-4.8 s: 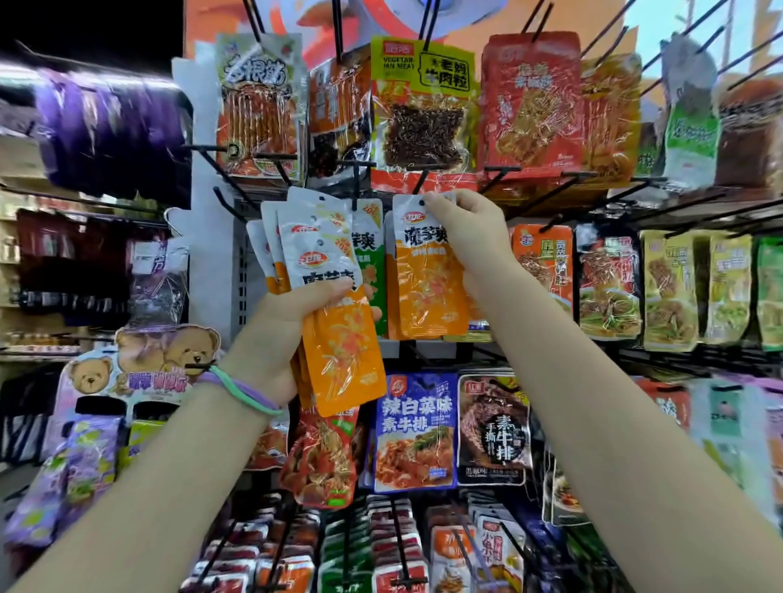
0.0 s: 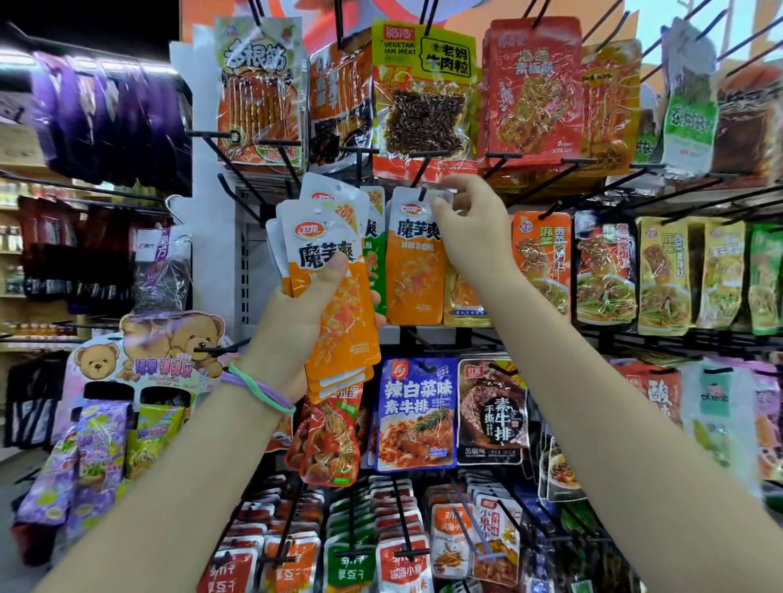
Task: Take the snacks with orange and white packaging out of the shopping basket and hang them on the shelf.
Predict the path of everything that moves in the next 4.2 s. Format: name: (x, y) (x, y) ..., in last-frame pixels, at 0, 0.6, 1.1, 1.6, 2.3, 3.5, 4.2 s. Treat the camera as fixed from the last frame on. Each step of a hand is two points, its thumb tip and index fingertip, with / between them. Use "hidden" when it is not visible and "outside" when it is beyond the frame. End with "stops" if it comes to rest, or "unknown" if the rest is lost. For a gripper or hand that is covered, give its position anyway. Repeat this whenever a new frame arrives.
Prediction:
orange and white snack packet: hidden (405, 269) (432, 251) (424, 254) (426, 257) hidden hidden
orange and white snack packet: hidden hidden hidden (322, 298) (354, 304) (413, 280) (443, 278)
right hand: (437, 194)/(437, 183) (393, 224)/(400, 211) (416, 174)/(415, 203) (429, 176)/(425, 191) (357, 248)/(395, 252) (409, 279)/(407, 269) (431, 284)/(424, 278)

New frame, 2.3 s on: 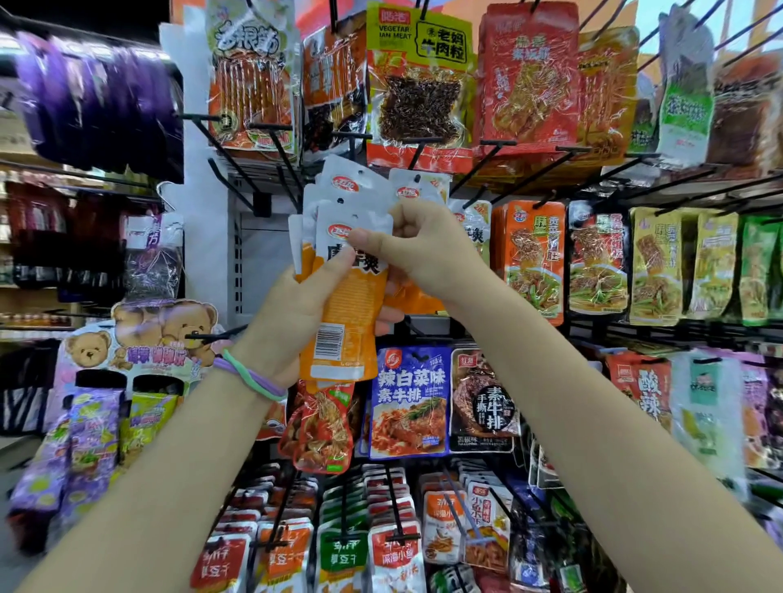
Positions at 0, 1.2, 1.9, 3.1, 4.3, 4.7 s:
orange and white snack packet: (346, 291) (405, 267) (435, 266) (420, 272) (428, 244) (423, 241)
left hand: (355, 254)/(377, 265) (370, 268)/(385, 261) (385, 279)/(385, 273) (446, 291)/(416, 244) (347, 230)/(359, 237) (348, 236)/(358, 236)
right hand: (349, 234)/(387, 239) (402, 266)/(400, 256) (423, 272)/(416, 266) (400, 291)/(423, 271) (424, 169)/(425, 211) (418, 168)/(418, 188)

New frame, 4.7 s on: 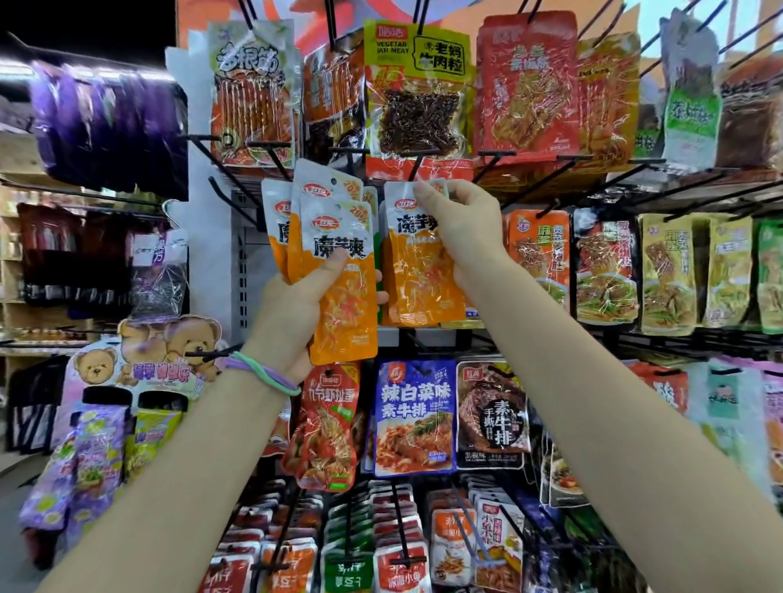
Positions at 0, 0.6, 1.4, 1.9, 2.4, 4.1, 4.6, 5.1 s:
orange and white snack packet: (423, 253) (416, 251) (408, 259) (405, 268) hidden hidden hidden hidden
orange and white snack packet: (341, 282) (339, 288) (337, 290) (338, 286) (396, 273) (410, 282) hidden hidden
orange and white snack packet: (317, 240) (316, 246) (316, 249) (312, 250) (318, 261) (366, 262) (422, 254) (418, 253)
orange and white snack packet: (288, 249) (286, 256) (283, 256) (281, 259) (277, 261) (313, 267) stops
left hand: (347, 251)/(358, 250) (345, 254)/(356, 253) (343, 259)/(354, 249) (344, 260)/(357, 253) (332, 257)/(352, 252) (363, 276)/(362, 256) unknown
right hand: (417, 181)/(417, 201) (409, 183)/(418, 198) (425, 202)/(424, 196) (407, 243)/(408, 256) (389, 229)/(397, 221) (378, 218)/(380, 239) (400, 174)/(412, 211) (407, 186)/(414, 191)

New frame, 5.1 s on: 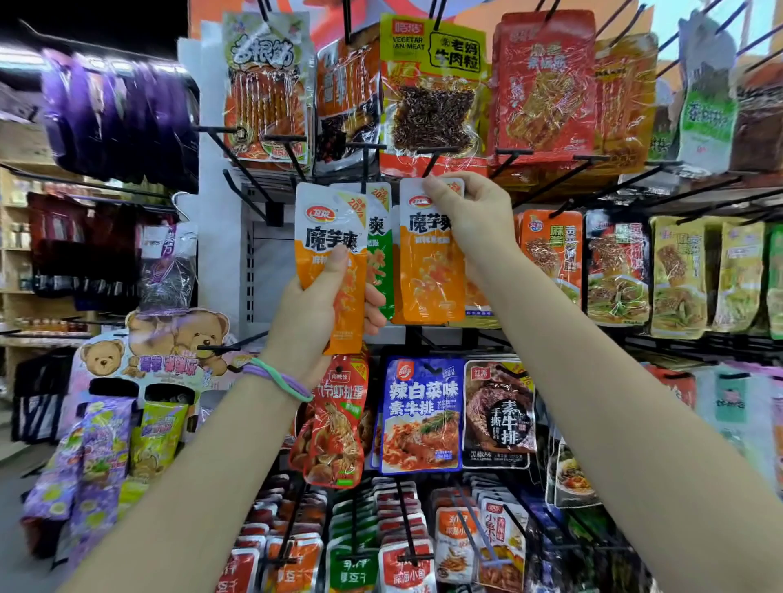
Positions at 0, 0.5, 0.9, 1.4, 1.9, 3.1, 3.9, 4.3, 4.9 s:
orange and white snack packet: (432, 251) (429, 249) (420, 248) (426, 257) (426, 267) hidden hidden hidden hidden
orange and white snack packet: (330, 268) (331, 269) (328, 269) (331, 269) (373, 274) (423, 260) (424, 266) hidden hidden
left hand: (346, 248)/(374, 286) (342, 246)/(374, 287) (341, 245)/(373, 287) (343, 245)/(376, 289) (391, 271)/(388, 264) (418, 265)/(403, 198) (537, 346)/(531, 308) outside outside
right hand: (422, 183)/(429, 188) (416, 181)/(424, 192) (417, 172)/(422, 188) (436, 183)/(439, 184) (435, 193)/(420, 231) (439, 190)/(443, 179) (592, 360)/(581, 348) outside outside

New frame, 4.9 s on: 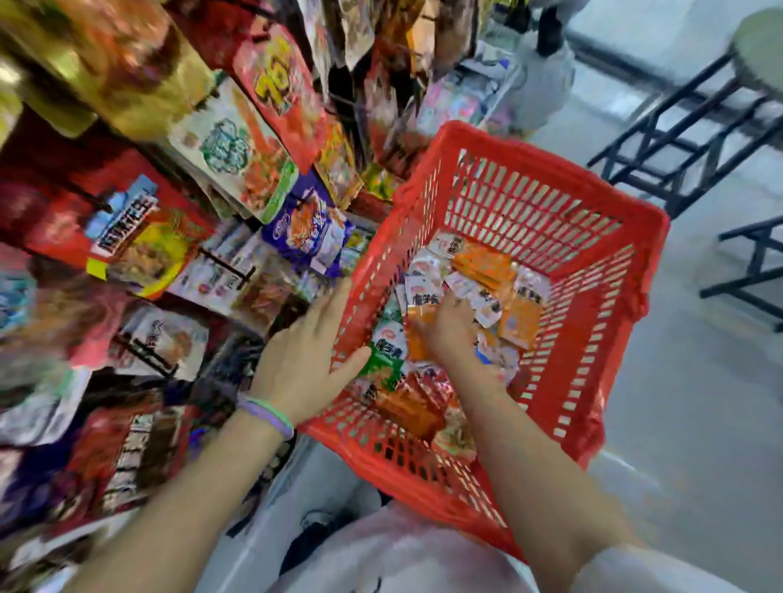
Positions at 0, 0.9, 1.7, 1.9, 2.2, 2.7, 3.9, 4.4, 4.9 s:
yellow and white snack packet: hidden hidden (398, 314) (429, 280) (456, 276) (442, 290) hidden hidden hidden
left hand: (368, 347)/(346, 277) (353, 356)/(333, 288) (369, 322)/(343, 265) (390, 307)/(369, 243) (391, 304)/(373, 249) (393, 301)/(370, 252) unknown
right hand: (410, 316)/(452, 294) (391, 317)/(399, 322) (381, 303)/(385, 310) (407, 268)/(438, 266) (441, 268)/(461, 250) (426, 286)/(470, 251) unknown

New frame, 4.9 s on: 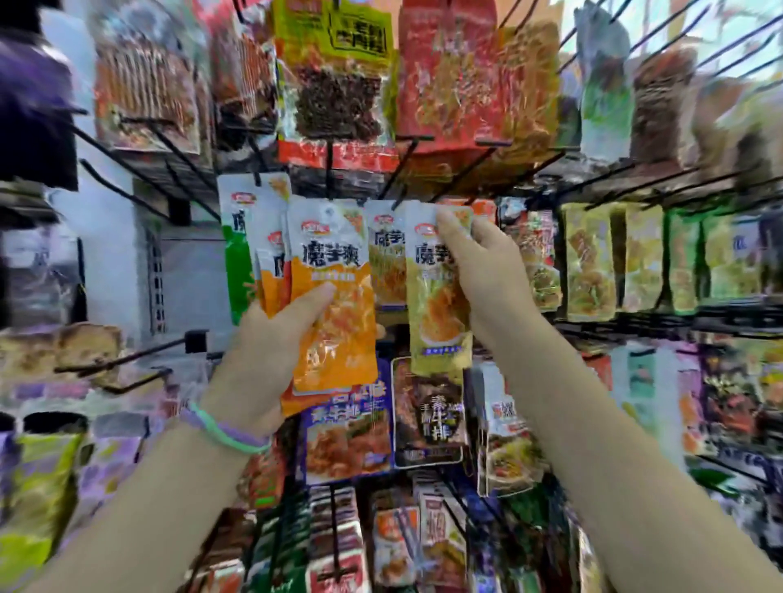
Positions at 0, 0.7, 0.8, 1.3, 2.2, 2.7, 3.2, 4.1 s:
yellow and white snack packet: (439, 287) (410, 264) (411, 263) (411, 253) (414, 253) (396, 262) (382, 264) (346, 268)
orange and white snack packet: (333, 293) (320, 274) (321, 274) (332, 265) (331, 271) (332, 269) (371, 254) (330, 242)
red and white snack packet: (288, 287) (283, 280) (284, 279) (293, 272) (295, 281) (291, 280) (232, 263) (223, 271)
bunch of orange and white snack packets: (274, 281) (260, 271) (260, 271) (271, 265) (271, 270) (263, 269) (173, 248) (170, 263)
left hand: (332, 289)/(344, 288) (325, 263)/(334, 268) (324, 264)/(335, 268) (338, 259)/(343, 261) (340, 261)/(338, 259) (336, 264)/(340, 251) (249, 233)/(280, 248) (224, 235)/(269, 266)
right hand: (436, 209)/(430, 238) (405, 192)/(409, 197) (407, 190)/(411, 195) (411, 180)/(408, 180) (409, 170)/(400, 171) (394, 204)/(413, 186) (362, 196)/(364, 195) (321, 169)/(330, 182)

